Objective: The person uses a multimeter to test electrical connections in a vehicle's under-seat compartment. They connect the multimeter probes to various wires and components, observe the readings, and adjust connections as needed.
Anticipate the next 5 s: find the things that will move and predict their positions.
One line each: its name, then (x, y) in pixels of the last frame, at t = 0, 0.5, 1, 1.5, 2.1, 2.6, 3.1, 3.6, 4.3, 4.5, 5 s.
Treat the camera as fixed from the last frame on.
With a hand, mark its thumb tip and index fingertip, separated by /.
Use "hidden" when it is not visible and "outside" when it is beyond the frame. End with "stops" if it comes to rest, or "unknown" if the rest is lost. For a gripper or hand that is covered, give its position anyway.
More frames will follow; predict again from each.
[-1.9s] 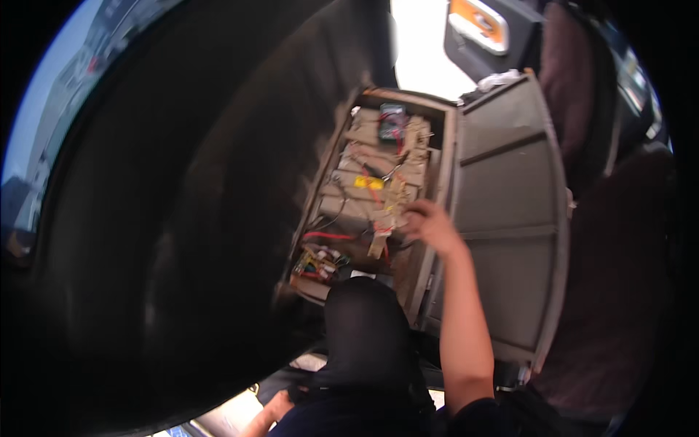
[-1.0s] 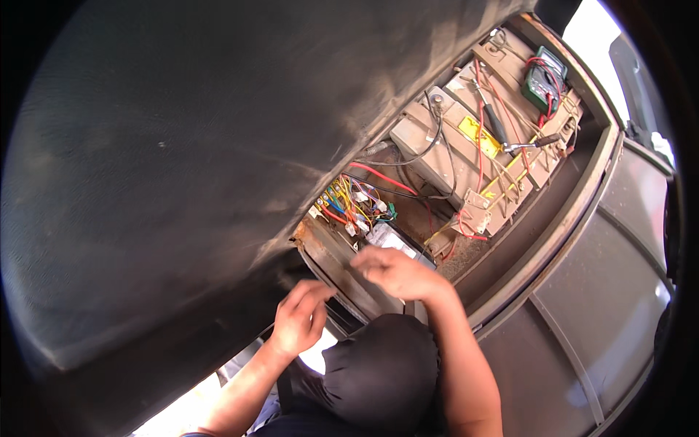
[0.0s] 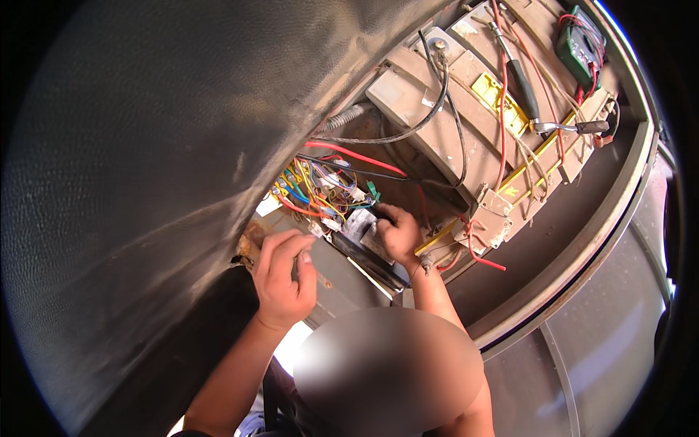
black controller box with white label: (369, 238) (367, 236) (372, 239) (372, 239) (376, 238) (373, 241) (383, 246) stops
right hand: (377, 221)/(376, 204) (387, 227)/(376, 201) (398, 213)/(399, 195) (393, 227)/(403, 215) (393, 276)/(419, 232) (397, 253)/(415, 233) (371, 281)/(377, 281) (321, 281)/(322, 282) stops

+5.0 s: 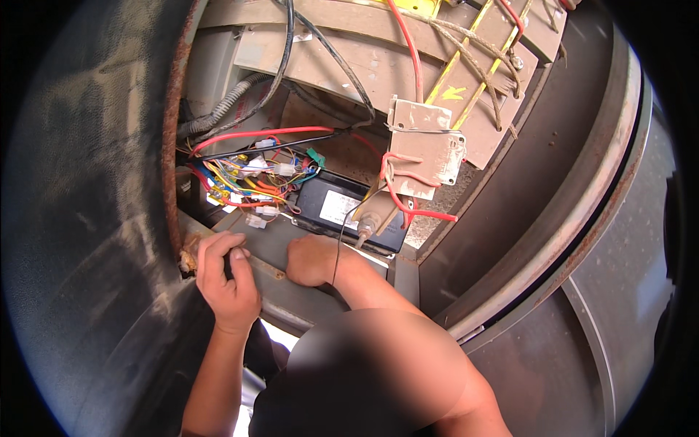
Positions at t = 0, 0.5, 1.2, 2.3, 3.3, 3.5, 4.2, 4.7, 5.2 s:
left hand: (234, 251)/(240, 236) (234, 250)/(239, 238) (234, 250)/(240, 237) (238, 244)/(244, 231) (243, 248)/(245, 233) (239, 246)/(245, 233) (240, 246)/(245, 233) (240, 247)/(245, 234) (255, 257)/(247, 240)
right hand: (294, 268)/(300, 266) (295, 267)/(300, 265) (295, 267)/(299, 265) (301, 271)/(308, 277) (300, 265)/(303, 262) (300, 265)/(303, 261) (300, 265)/(304, 263) (302, 263)/(305, 261) (275, 228)/(299, 218)

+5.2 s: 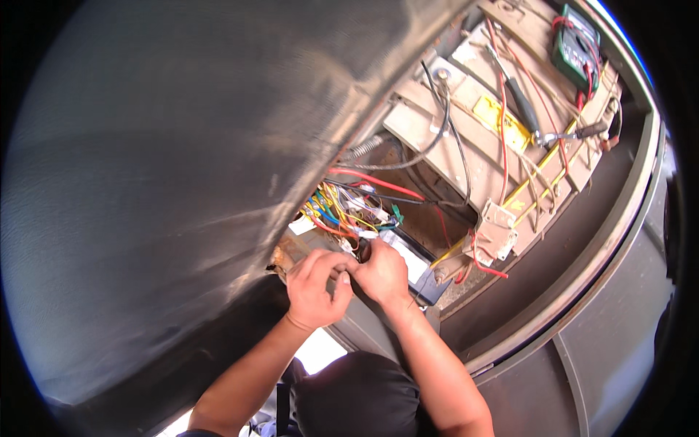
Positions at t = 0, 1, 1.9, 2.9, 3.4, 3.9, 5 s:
green digital multimeter: (577, 49) (577, 49) hidden (649, 309) (600, 171) (640, 336) (487, 114)
red and black test leads: (581, 52) (581, 52) hidden (197, 327) (362, 357) (384, 312) (366, 326)
left hand: (341, 273)/(344, 258) (340, 266)/(333, 255) (381, 272)/(353, 208) (134, 393)/(163, 398) (287, 419)/(298, 414) (272, 370)/(285, 340) (259, 425)/(267, 412)
right hand: (349, 257)/(367, 255) (598, 63)/(600, 69) unknown

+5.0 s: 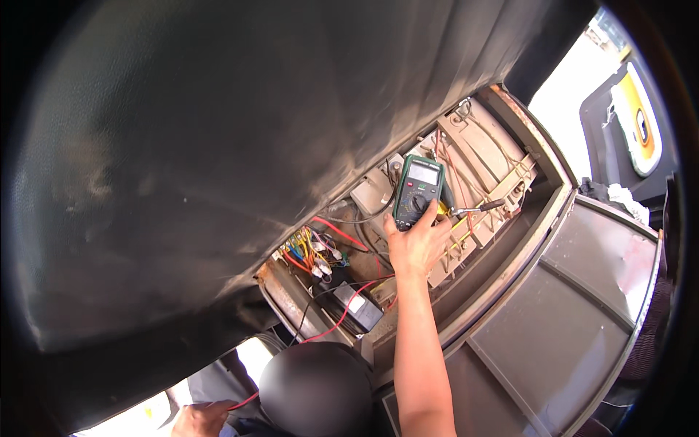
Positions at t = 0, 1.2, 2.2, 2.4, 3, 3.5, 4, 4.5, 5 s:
black controller box with white label: (356, 307) (356, 307) (336, 288) (337, 282) (364, 300) stops
red and black test leads: (322, 331) (307, 295) (357, 270) (364, 270) (383, 272) stops
white plastic wire connector: hidden (337, 253) (337, 253) (337, 253) (337, 253) (335, 258) (325, 262) (317, 265) (316, 264)
left hand: (225, 418)/(233, 405) (278, 334)/(276, 291) (305, 267)/(304, 256) (305, 266)/(306, 250) (305, 261)/(307, 249) (305, 261)/(309, 246) (313, 261)/(309, 261) (310, 272)/(308, 271) (308, 269)/(310, 272)
right hand: (392, 219)/(439, 202) (279, 343)/(274, 339) (356, 287)/(365, 277) (352, 283)/(362, 274) (323, 274)/(321, 267) (329, 268)/(334, 264) (319, 271)/(321, 264) (319, 274)/(317, 268) (320, 275)/(314, 271)

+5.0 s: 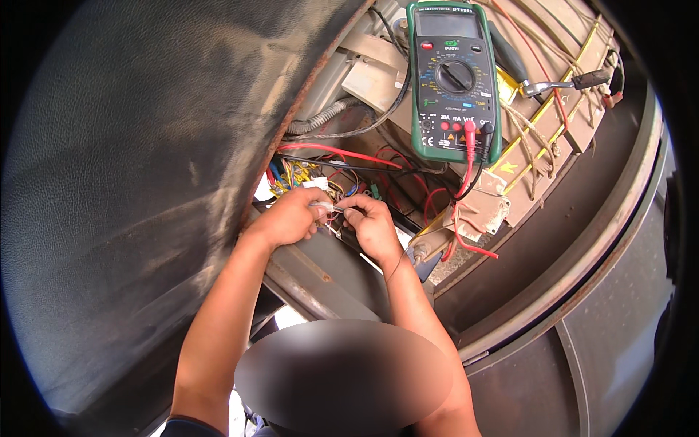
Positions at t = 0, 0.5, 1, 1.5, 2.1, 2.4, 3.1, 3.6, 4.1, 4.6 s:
white plastic wire connector: (327, 206) (329, 213) (329, 213) (323, 209) (324, 211) (326, 212) (328, 220) (329, 212) (324, 221) (330, 218)
left hand: (325, 211)/(330, 213) (327, 215)/(325, 211) (328, 214)/(326, 208) (324, 211)/(322, 215) (325, 214)/(325, 220) (326, 213)/(327, 219) (329, 222)/(325, 216) (329, 215)/(324, 210) (324, 222)/(317, 224) (327, 226)/(317, 227)
right hand: (346, 213)/(338, 209) (338, 217)/(337, 214) (343, 214)/(340, 213) (329, 220)/(335, 208) (331, 218)/(328, 211) (336, 216)/(333, 211) (336, 221)/(336, 221) (333, 220)/(333, 211) (325, 227)/(330, 221) (337, 223)/(338, 213)

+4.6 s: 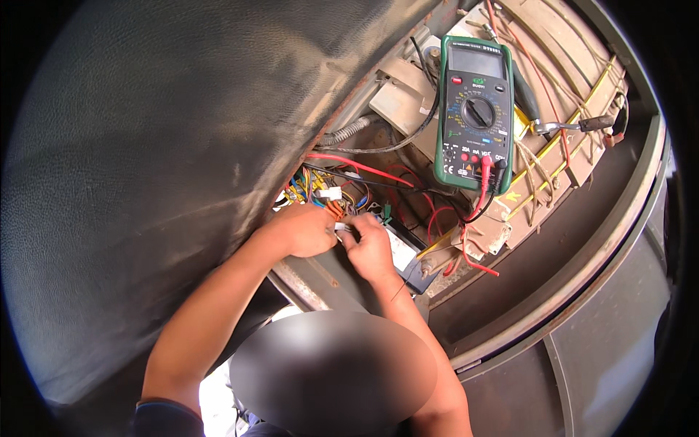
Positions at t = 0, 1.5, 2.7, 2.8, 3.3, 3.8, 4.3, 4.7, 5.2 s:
green digital multimeter: (475, 114) (475, 114) (476, 109) (476, 112) (476, 112) (475, 109) (474, 110) (482, 111) (493, 96)
red and black test leads: (438, 215) (438, 215) (438, 215) (438, 215) (438, 215) (438, 215) (438, 215) (476, 205) (443, 218)
left hand: (334, 234)/(324, 234) (361, 221)/(363, 212) (362, 224)/(363, 215) (363, 225)/(365, 216) (390, 233)/(408, 207) (475, 139)/(456, 133) (475, 116)/(464, 107) (459, 135)/(442, 141) (411, 280)/(411, 281)
right hand: (343, 232)/(345, 222) (456, 120)/(464, 83) (475, 102)/(496, 127) (501, 103)/(514, 134) (496, 259)/(490, 260) (502, 232)/(505, 226) (460, 208)/(479, 206) (473, 211)/(481, 214) (511, 183)/(489, 154)

